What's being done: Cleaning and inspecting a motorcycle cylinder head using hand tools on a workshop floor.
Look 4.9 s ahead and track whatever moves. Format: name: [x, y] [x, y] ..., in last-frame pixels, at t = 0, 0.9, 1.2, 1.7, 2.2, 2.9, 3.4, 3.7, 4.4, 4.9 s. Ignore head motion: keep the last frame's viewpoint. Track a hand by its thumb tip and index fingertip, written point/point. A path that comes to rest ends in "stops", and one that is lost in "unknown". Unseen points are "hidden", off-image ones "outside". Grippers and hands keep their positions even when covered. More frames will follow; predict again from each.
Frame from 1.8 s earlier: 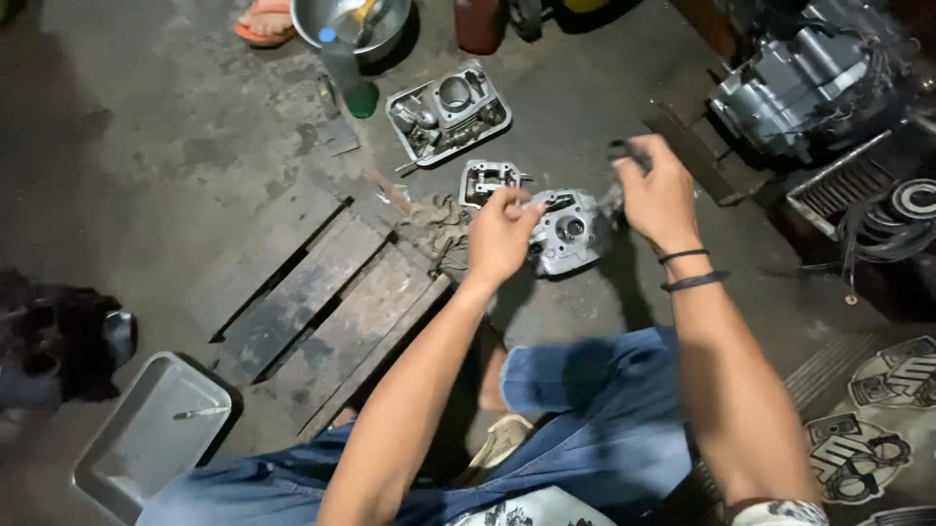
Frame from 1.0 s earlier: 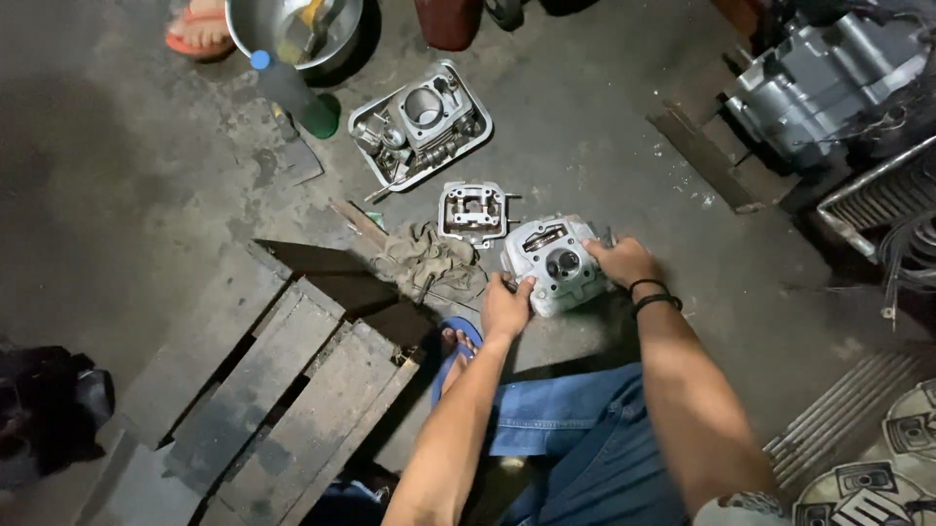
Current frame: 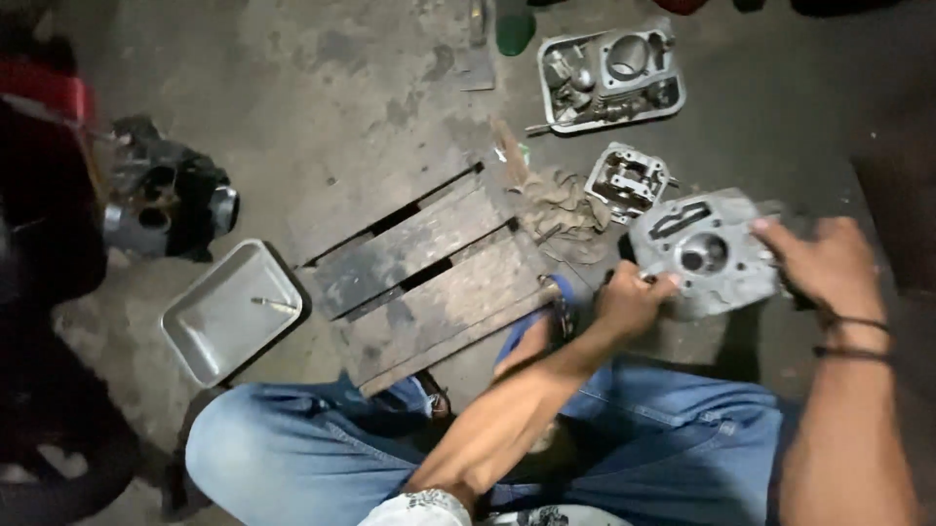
silver cylinder head: [702, 254] [386, 275] [357, 278] [304, 320] stops
small dark grey rag: [797, 234] [516, 213] [492, 217] [575, 212] [494, 233] [366, 271] [362, 256] [363, 260] [403, 250] [425, 251]
left hand: [671, 282]/[644, 285] [369, 307]/[344, 303] [353, 312]/[336, 305] [290, 308]/[253, 270] [255, 310]/[208, 266] [332, 278]/[321, 247] [315, 278]/[300, 281] [315, 280]/[295, 272] [324, 277]/[294, 235] [331, 310]/[288, 237]
right hand: [762, 229]/[815, 252] [478, 221]/[528, 225] [458, 232]/[492, 248] [585, 187]/[578, 177] [514, 248]/[500, 208] [397, 259]/[376, 234] [414, 253]/[405, 235] [419, 252]/[418, 237] [426, 285]/[409, 252] [437, 261]/[437, 241]

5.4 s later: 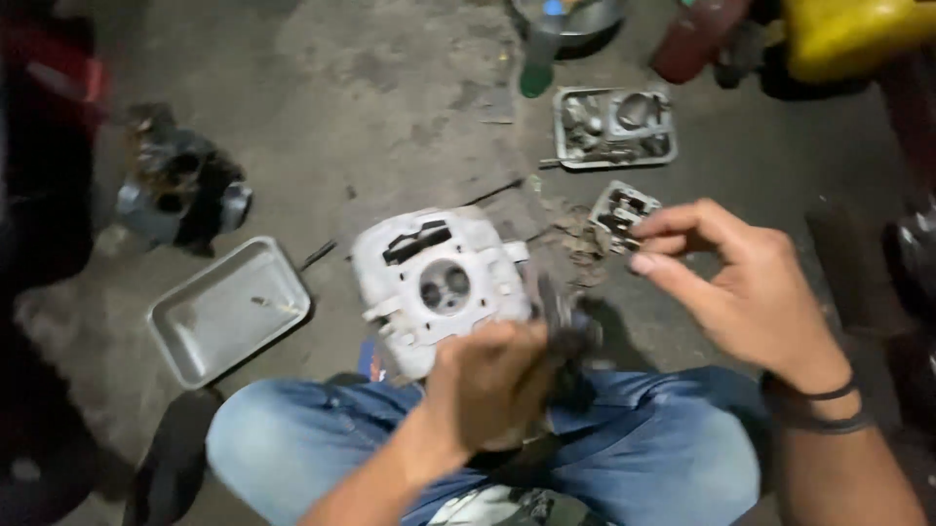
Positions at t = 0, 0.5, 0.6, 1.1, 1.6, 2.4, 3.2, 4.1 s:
small dark grey rag: [567, 333] [526, 384] [518, 382] [553, 387] [365, 304] hidden hidden hidden
metal T-handle wrench: hidden hidden hidden [670, 244] [654, 231] [612, 323] [608, 328] [598, 289]
left hand: [549, 358]/[557, 337] [518, 398]/[505, 392] [510, 396]/[501, 387] [558, 414]/[544, 390] [371, 315]/[377, 272] [463, 290]/[425, 245] [467, 283]/[429, 237] [461, 282]/[416, 243]
right hand: [644, 268]/[645, 235] [579, 314]/[591, 303] [577, 314]/[587, 312] [666, 251]/[671, 248] [575, 266]/[576, 257] [544, 314]/[550, 305] [544, 305]/[543, 300] [544, 297]/[539, 289]

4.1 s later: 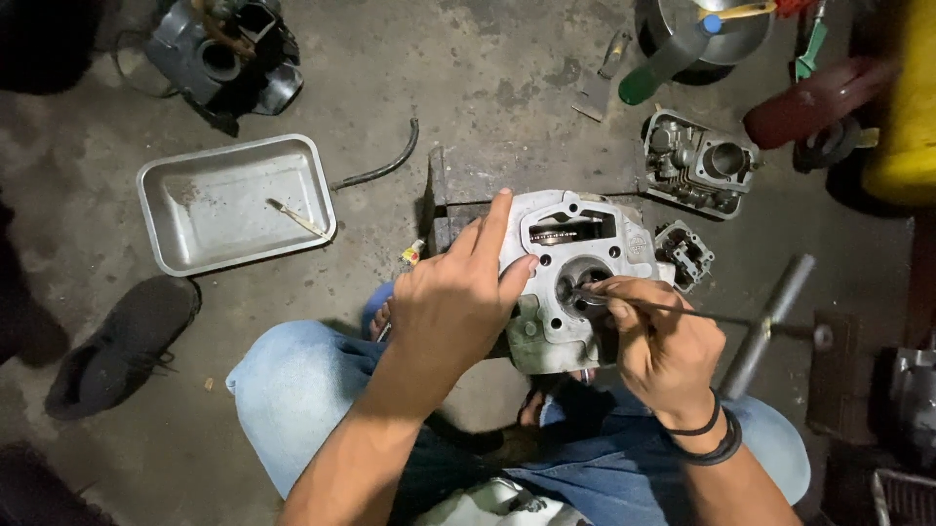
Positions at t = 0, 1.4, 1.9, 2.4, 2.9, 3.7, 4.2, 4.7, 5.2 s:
metal T-handle wrench: [693, 313] [667, 353] [659, 379] [640, 368] [638, 365] [644, 359] [637, 355] [632, 358] [646, 354]
left hand: [525, 252]/[490, 187] [520, 243]/[496, 180] [513, 250]/[496, 187] [513, 242]/[499, 182] stops
right hand: [617, 299]/[616, 288] [599, 307]/[600, 300] [601, 318]/[610, 322] [600, 315]/[607, 322] [599, 313]/[610, 319] [604, 314]/[612, 316] [601, 311]/[611, 319] [595, 306]/[606, 311] [607, 305]/[610, 312]

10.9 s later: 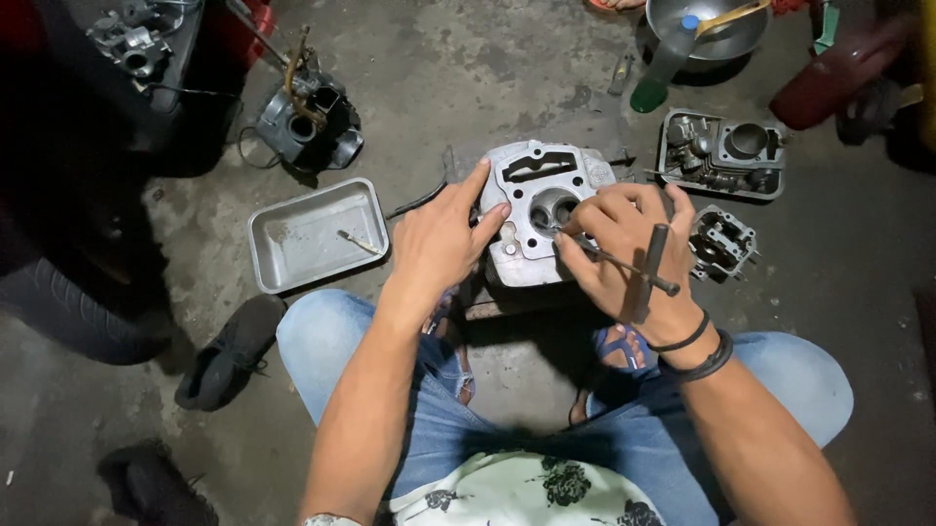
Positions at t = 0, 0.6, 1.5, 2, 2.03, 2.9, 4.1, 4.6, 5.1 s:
small dark grey rag: hidden hidden hidden hidden hidden hidden [477, 159] [486, 145] [493, 143]
metal T-handle wrench: [617, 263] [621, 264] [616, 262] [614, 260] [614, 261] [619, 256] [722, 149] [610, 189] [597, 193]
left hand: [501, 210]/[482, 168] [499, 208]/[481, 166] [500, 209]/[482, 166] [502, 209]/[483, 166] [502, 208]/[483, 166] [502, 207]/[483, 166] [512, 141]/[482, 156] [488, 155]/[509, 112] [501, 147]/[511, 127]
right hand: [562, 226]/[572, 231] [569, 224]/[578, 232] [566, 222]/[574, 234] [563, 230]/[570, 234] [563, 230]/[570, 233] [564, 231]/[572, 232] [706, 181]/[725, 213] [620, 221]/[619, 214] [613, 219]/[617, 222]

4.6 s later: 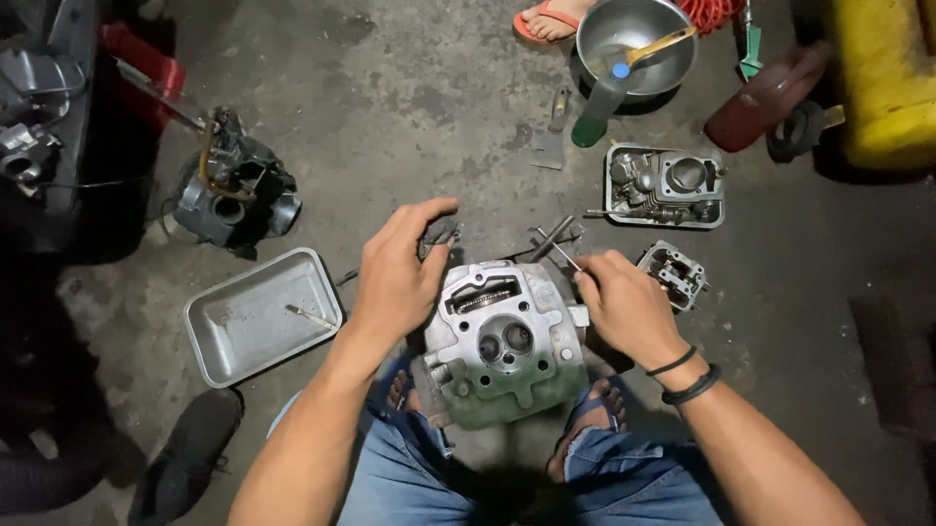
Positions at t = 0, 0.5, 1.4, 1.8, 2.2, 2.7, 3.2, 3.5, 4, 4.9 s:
small dark grey rag: [437, 237] [445, 235] [488, 243] [646, 220] [782, 205] [839, 226] outside outside outside outside
metal T-handle wrench: [567, 257] [555, 259] [569, 254] [655, 334] [655, 334] [655, 334] hidden hidden hidden hidden
left hand: [441, 245]/[457, 203] [453, 236]/[461, 220] [496, 241]/[494, 229] [646, 227]/[652, 200] [766, 210]/[781, 187] [829, 219]/[838, 209] outside/[916, 226] outside outside outside
right hand: [581, 280]/[579, 270] [573, 276]/[578, 276] [583, 259]/[577, 251] [656, 223]/[654, 181] [773, 204]/[803, 178] [838, 218]/[877, 207] outside outside outside outside

